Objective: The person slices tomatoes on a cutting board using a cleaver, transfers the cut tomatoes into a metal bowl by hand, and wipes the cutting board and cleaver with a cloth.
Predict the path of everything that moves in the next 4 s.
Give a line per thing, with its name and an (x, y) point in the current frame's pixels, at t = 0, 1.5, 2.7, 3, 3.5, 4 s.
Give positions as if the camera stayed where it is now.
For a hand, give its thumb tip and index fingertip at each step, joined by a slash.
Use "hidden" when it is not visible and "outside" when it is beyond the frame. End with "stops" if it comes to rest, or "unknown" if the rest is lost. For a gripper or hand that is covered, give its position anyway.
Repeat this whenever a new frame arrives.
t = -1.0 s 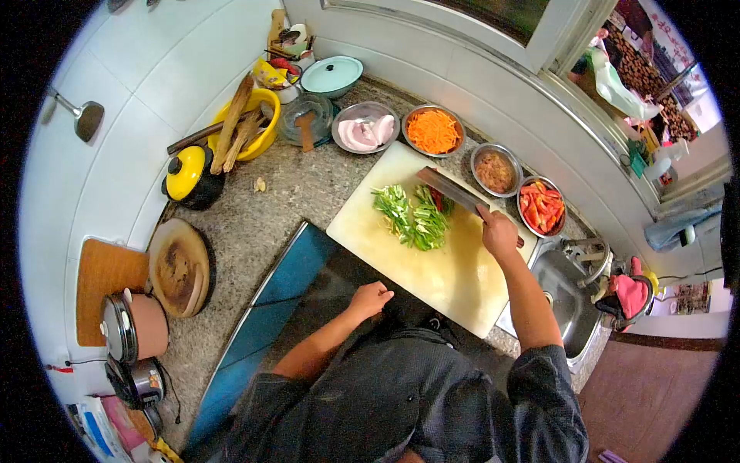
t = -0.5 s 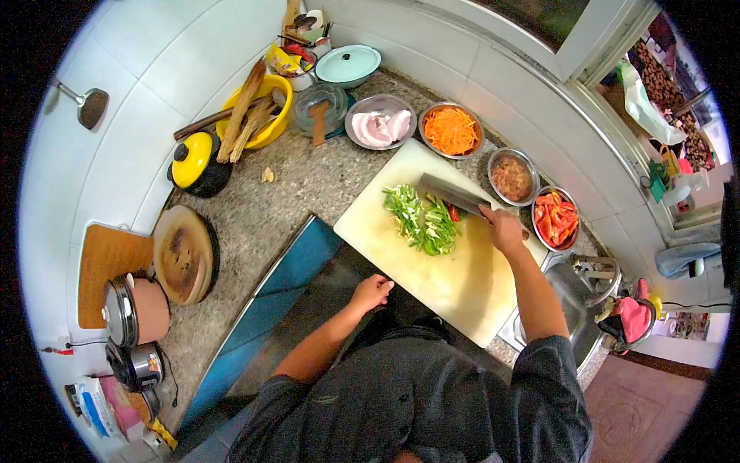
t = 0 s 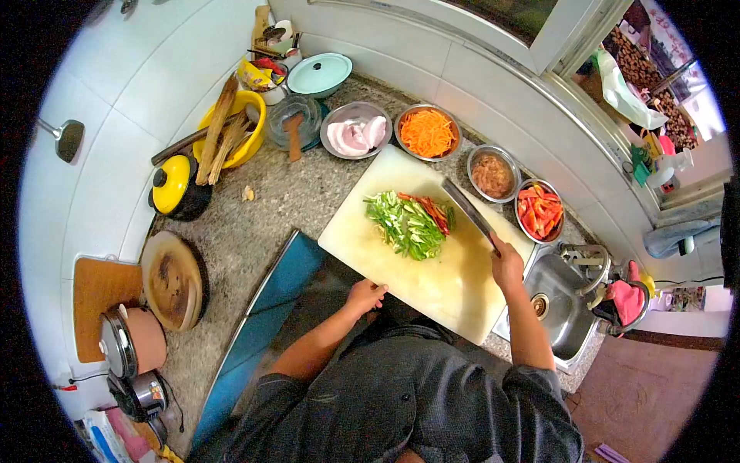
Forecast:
steel cleaver with dark red handle: (469, 211) (490, 263) stops
left hand: (387, 284)/(384, 287) (343, 354)/(341, 349) (333, 285)/(336, 284) (343, 289)/(343, 291) (341, 297)/(342, 300) (328, 293)/(327, 293)
right hand: (497, 258)/(496, 238) (422, 328)/(424, 325) (389, 317)/(387, 314) (402, 328)/(396, 320) (408, 338)/(403, 333) (444, 328)/(464, 313)

